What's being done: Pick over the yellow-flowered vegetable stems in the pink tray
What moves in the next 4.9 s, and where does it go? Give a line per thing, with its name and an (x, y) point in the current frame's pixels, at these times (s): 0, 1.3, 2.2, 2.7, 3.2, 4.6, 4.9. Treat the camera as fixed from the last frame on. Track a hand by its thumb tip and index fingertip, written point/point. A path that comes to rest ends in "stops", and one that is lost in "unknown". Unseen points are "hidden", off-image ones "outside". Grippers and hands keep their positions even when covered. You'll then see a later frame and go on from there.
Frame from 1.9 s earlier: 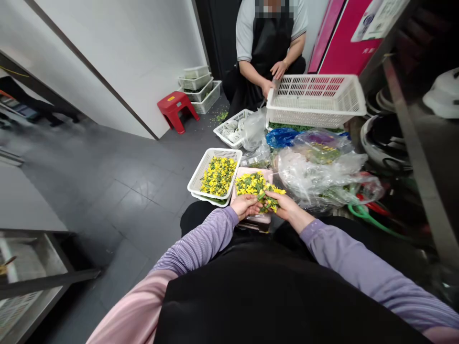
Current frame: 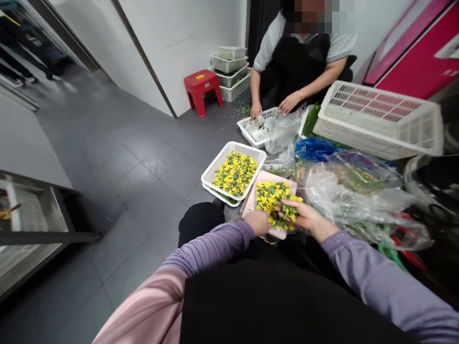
left hand: (272, 222)/(268, 221) (275, 217)/(276, 213) (279, 219)/(276, 217) (275, 218)/(274, 216) (279, 219)/(276, 217) (271, 215)/(271, 216) (280, 223)/(277, 220)
right hand: (279, 201)/(278, 200) (386, 224)/(383, 222) unknown

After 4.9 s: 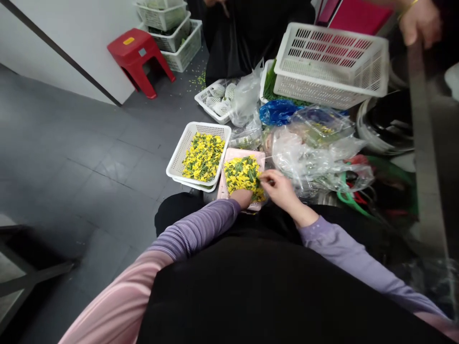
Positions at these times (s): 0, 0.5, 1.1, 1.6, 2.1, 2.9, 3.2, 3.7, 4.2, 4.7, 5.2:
bunch of yellow-flowered stems: hidden hidden hidden hidden (254, 189) (275, 174) (250, 190) (264, 186) (276, 185) (274, 185) (261, 188)
left hand: (253, 200)/(251, 197) (254, 192)/(251, 192) (251, 197)/(249, 197) (245, 196)/(244, 197) (253, 193)/(250, 197) (251, 197)/(247, 194) (254, 190)/(248, 197) (257, 189)/(258, 195) (251, 193)/(245, 198) (252, 191)/(250, 191) (257, 187)/(250, 193)
right hand: (267, 176)/(262, 174) (254, 189)/(253, 187) (264, 184)/(261, 174) (259, 189)/(258, 186) (254, 195)/(253, 194) (267, 181)/(267, 179) (251, 197)/(251, 197) (259, 185)/(260, 185) (270, 175)/(269, 176) (266, 180)/(263, 177) (254, 195)/(254, 187)

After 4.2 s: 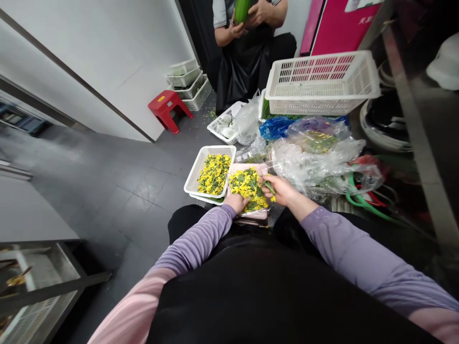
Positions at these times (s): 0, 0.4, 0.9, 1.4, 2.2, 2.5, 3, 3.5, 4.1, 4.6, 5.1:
bunch of yellow-flowered stems: (268, 188) (268, 189) (255, 192) (259, 188) (269, 187) (273, 187) (257, 190) (263, 186) (263, 192) (276, 185) (258, 190)
left hand: (252, 199)/(248, 205) (254, 198)/(253, 199) (254, 192)/(248, 198) (254, 192)/(255, 198) (252, 195)/(253, 200) (264, 208)/(265, 207) (253, 187)/(250, 191) (256, 191)/(256, 196) (251, 194)/(251, 201) (253, 206)/(251, 205) (247, 198)/(245, 199)
right hand: (261, 179)/(261, 181) (260, 185)/(258, 183) (248, 198)/(251, 192) (251, 185)/(254, 188) unknown

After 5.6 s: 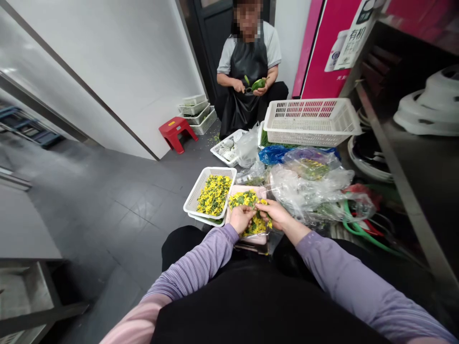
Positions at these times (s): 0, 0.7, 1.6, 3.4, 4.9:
bunch of yellow-flowered stems: (265, 211) (276, 204) (264, 207) (258, 210) (267, 211)
left hand: (257, 210)/(254, 214) (246, 219)/(242, 227) (248, 219)/(248, 221) (254, 219)/(249, 221) (250, 219)/(246, 219)
right hand: (255, 205)/(256, 206) (269, 193)/(269, 196) (257, 211)/(258, 209) (250, 212)/(253, 211) (256, 207)/(258, 205)

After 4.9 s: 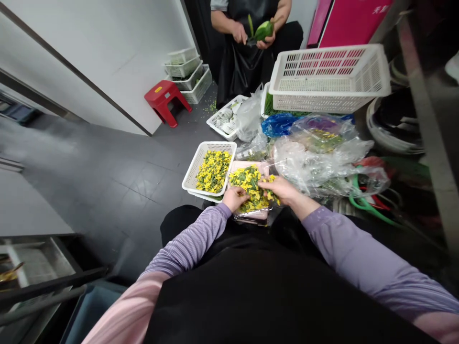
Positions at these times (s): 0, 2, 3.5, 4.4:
left hand: (250, 197)/(246, 196) (249, 213)/(251, 211) (249, 195)/(247, 196) (253, 196)/(249, 200)

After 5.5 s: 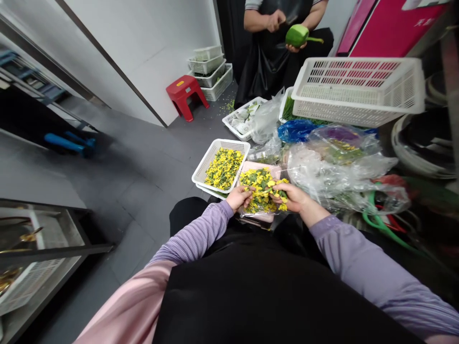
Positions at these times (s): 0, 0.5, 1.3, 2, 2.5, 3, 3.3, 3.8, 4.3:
bunch of yellow-flowered stems: (280, 194) (279, 194) (273, 193) (272, 197) (274, 196) (273, 199) (268, 198) (274, 196) (277, 193)
left hand: (255, 192)/(256, 191) (265, 192)/(263, 194) (253, 193)/(259, 191) (257, 191)/(259, 192) (263, 191)/(262, 194) (258, 201)/(261, 195) (260, 205)/(266, 190) (264, 194)/(262, 200) (257, 194)/(255, 202)
right hand: (272, 189)/(271, 185) (274, 188)/(272, 187) (264, 193)/(263, 191) (266, 199)/(266, 199) (265, 189)/(266, 190) (264, 195)/(263, 193) (259, 198)/(260, 196) (265, 188)/(268, 186) (270, 183)/(273, 183)

